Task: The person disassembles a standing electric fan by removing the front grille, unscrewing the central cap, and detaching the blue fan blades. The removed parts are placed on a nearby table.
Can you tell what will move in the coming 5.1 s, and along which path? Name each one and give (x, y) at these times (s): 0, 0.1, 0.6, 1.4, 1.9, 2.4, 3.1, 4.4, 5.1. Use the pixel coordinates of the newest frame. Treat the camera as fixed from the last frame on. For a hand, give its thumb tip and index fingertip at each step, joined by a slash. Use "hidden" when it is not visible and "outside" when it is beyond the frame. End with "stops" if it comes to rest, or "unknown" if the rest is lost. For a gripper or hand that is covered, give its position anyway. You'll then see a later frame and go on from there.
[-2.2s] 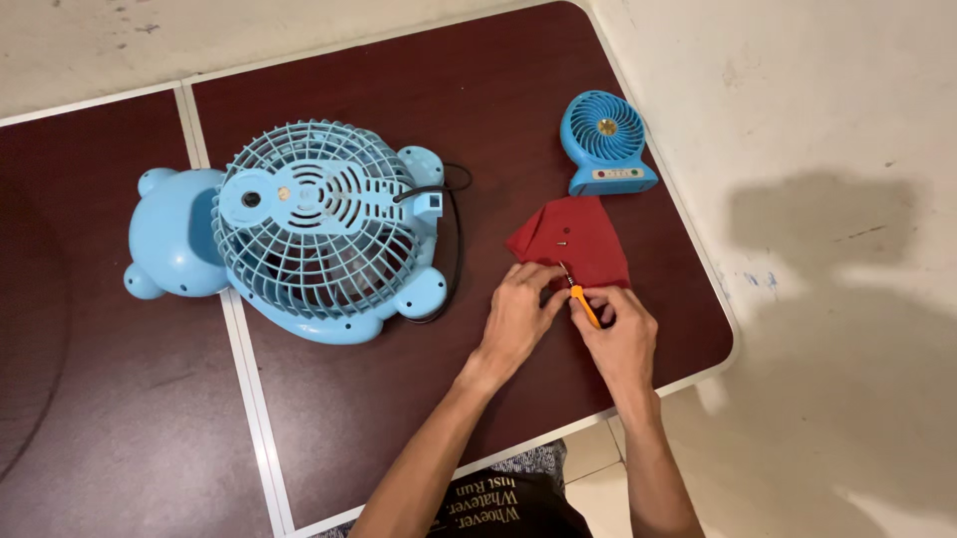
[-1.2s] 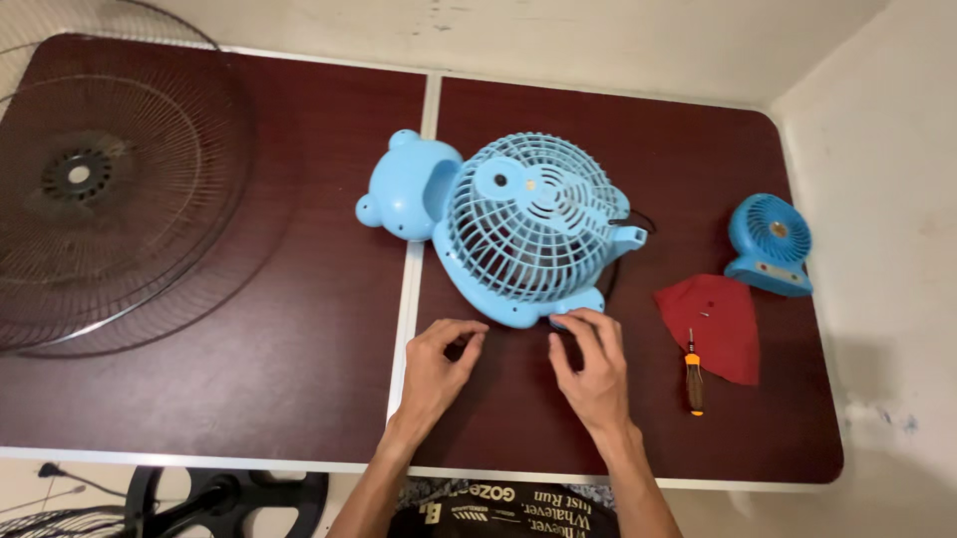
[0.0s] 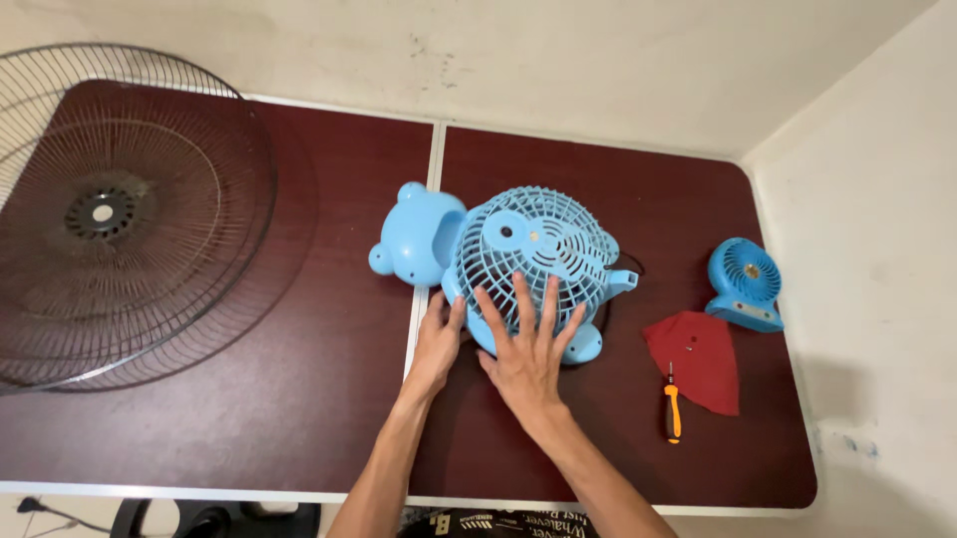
light blue bear-shaped fan: (511, 266) (516, 261) (536, 239) (653, 250) (655, 240) (667, 242) (689, 200) (699, 183) (692, 174)
left hand: (460, 298)/(462, 288) (464, 295)/(464, 287) (546, 301)/(501, 281) (563, 266)/(531, 216) (570, 253)/(544, 214) (574, 262)/(547, 213) (599, 221)/(581, 178) (613, 211)/(601, 168) (607, 208)/(593, 161)
right hand: (481, 355)/(478, 293) (487, 342)/(482, 285) (524, 332)/(554, 285) (672, 300)/(704, 253) (671, 288)/(696, 258) (679, 286)/(700, 257) (710, 237)/(746, 210) (725, 221)/(758, 195) (723, 207)/(769, 182)

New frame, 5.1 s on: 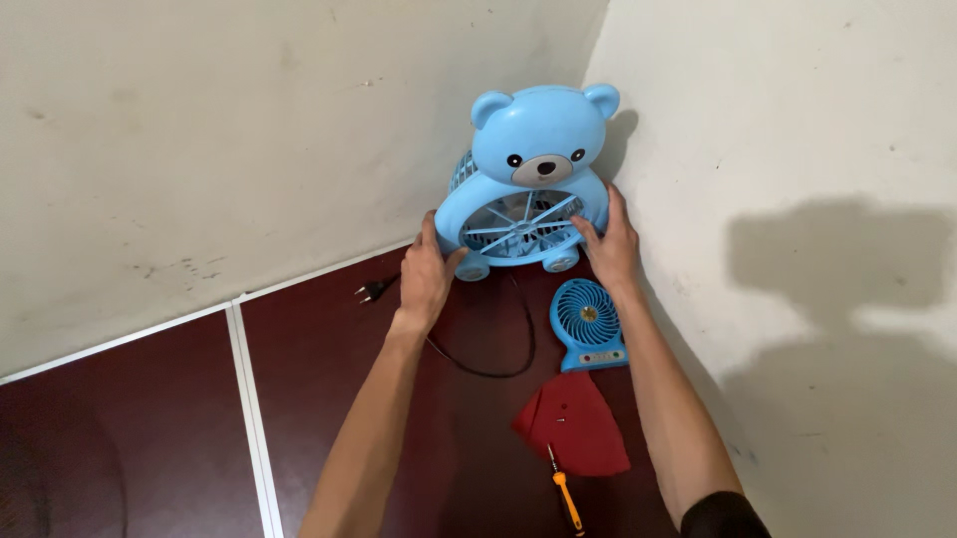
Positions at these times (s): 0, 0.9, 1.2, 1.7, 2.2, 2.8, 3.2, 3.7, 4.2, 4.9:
left hand: (464, 251)/(433, 210) (403, 409)/(403, 391) (370, 465)/(373, 450) (311, 534)/(312, 524) outside outside outside outside outside outside
right hand: (573, 217)/(607, 181) (518, 329)/(537, 290) (483, 380)/(491, 345) (420, 445)/(420, 415) (337, 502)/(331, 471) (308, 500)/(305, 469) (301, 508)/(299, 481) outside outside outside

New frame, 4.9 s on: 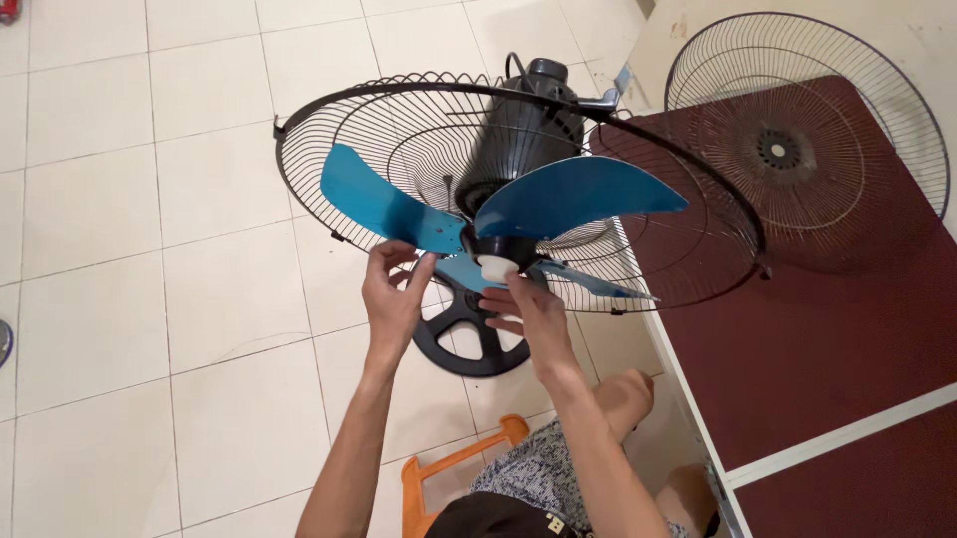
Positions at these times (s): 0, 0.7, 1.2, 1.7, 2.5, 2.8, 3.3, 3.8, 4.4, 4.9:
black standing fan: (511, 172) (517, 170) (511, 164) (511, 163) (521, 163) (525, 153) (541, 136) (531, 127) (536, 172) (523, 165)
blue fan blade assembly: (505, 242) (511, 239) (521, 234) (521, 235) (528, 236) (533, 233) (539, 214) (532, 210) (534, 242) (530, 236)
white fan cap: (496, 267) (507, 263) (522, 258) (523, 261) (529, 262) (533, 257) (532, 246) (528, 248) (529, 263) (526, 259)
left hand: (431, 257)/(411, 248) (352, 224)/(291, 219) (330, 247)/(314, 232) (367, 264)/(306, 232) (446, 274)/(415, 245) (491, 257)/(468, 215) (519, 226)/(510, 211) (519, 212)/(510, 207) (498, 247)/(492, 245) (490, 246)/(486, 241)
right hand: (512, 277)/(495, 279) (517, 260)/(492, 273) (532, 254)/(510, 270) (533, 258)/(511, 275) (540, 258)/(519, 275) (545, 255)/(525, 271) (540, 244)/(520, 263) (538, 244)/(517, 260) (545, 264)/(522, 267) (531, 262)/(526, 270)

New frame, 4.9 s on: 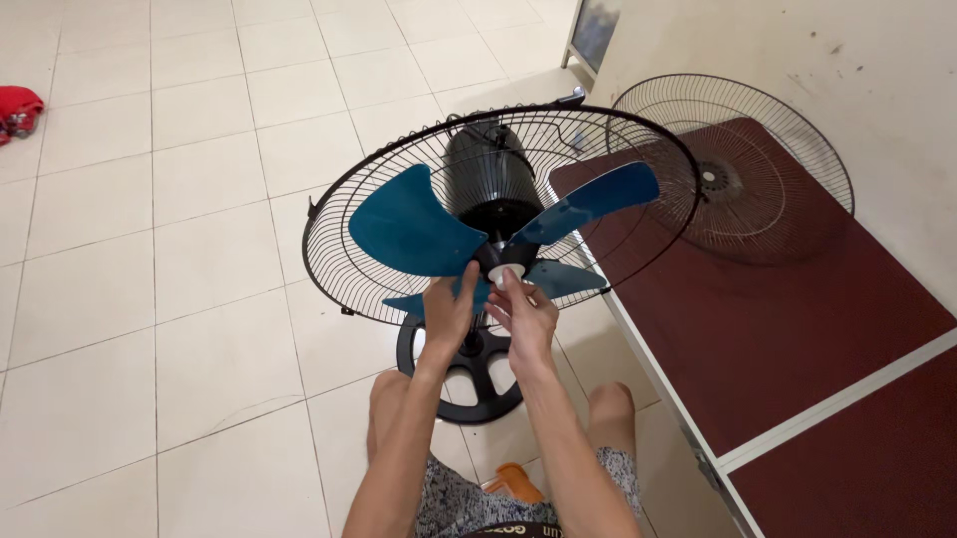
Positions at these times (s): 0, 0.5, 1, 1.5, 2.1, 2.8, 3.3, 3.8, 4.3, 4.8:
right hand: (509, 277)/(506, 287) (510, 275)/(507, 286) (506, 274)/(506, 287) (509, 279)/(492, 294) (512, 272)/(499, 285) (525, 273)/(484, 303) (519, 284)/(500, 316) (506, 287)/(532, 282) (508, 287)/(528, 287) (511, 281)/(512, 291)

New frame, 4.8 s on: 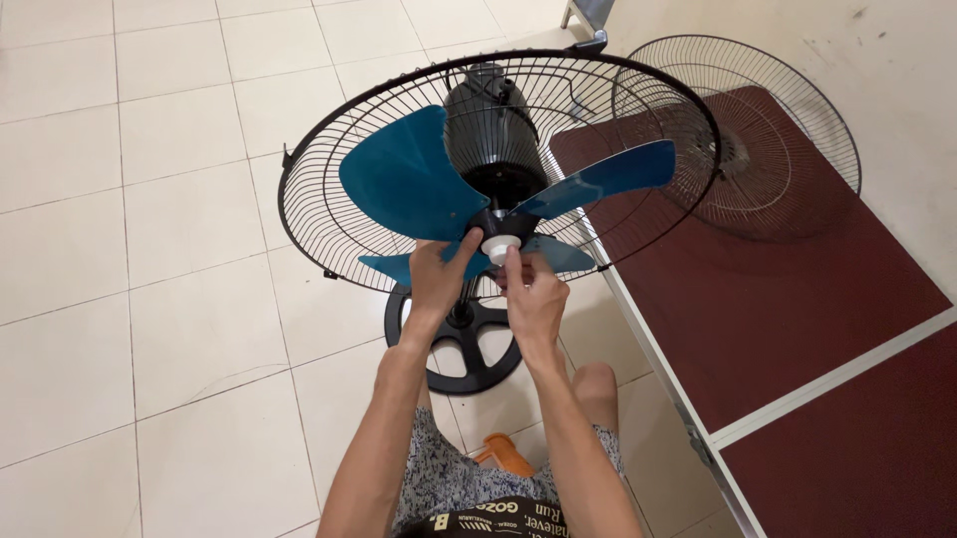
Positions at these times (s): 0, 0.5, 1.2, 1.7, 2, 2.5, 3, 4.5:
blue fan blade assembly: (501, 224) (500, 224) (500, 225) (499, 225) (500, 226) (498, 224) (500, 226) (462, 229)
white fan cap: (501, 248) (501, 248) (501, 250) (499, 251) (502, 252) (498, 251) (501, 253) (635, 306)
left hand: (478, 233)/(468, 239) (478, 234)/(466, 238) (478, 233)/(468, 243) (478, 234)/(468, 240) (479, 235)/(467, 239) (477, 232)/(467, 240) (475, 234)/(468, 236) (624, 320)/(621, 296)
right hand: (509, 251)/(509, 262) (487, 261)/(516, 249) (484, 264)/(509, 245) (506, 248)/(521, 242) (488, 261)/(516, 251) (507, 249)/(512, 241) (502, 254)/(524, 249) (620, 327)/(642, 298)

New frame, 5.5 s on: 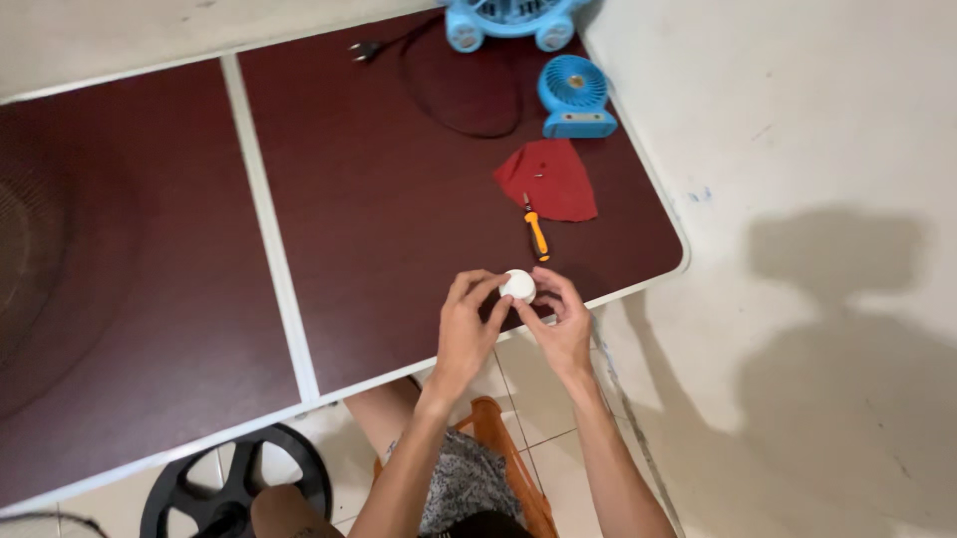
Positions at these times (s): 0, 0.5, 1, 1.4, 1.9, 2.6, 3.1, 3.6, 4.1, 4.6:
white fan cap: (517, 285) (576, 252) (576, 253) (574, 250) (566, 254) hidden hidden hidden hidden hidden
left hand: (508, 298)/(506, 275) (562, 270)/(562, 248) (563, 268)/(561, 249) (559, 267)/(559, 244) (449, 298)/(450, 278) outside outside outside outside outside
right hand: (517, 302)/(536, 270) (572, 269)/(593, 240) (572, 269)/(591, 242) (575, 263)/(596, 237) (477, 270)/(482, 253) outside outside outside outside outside

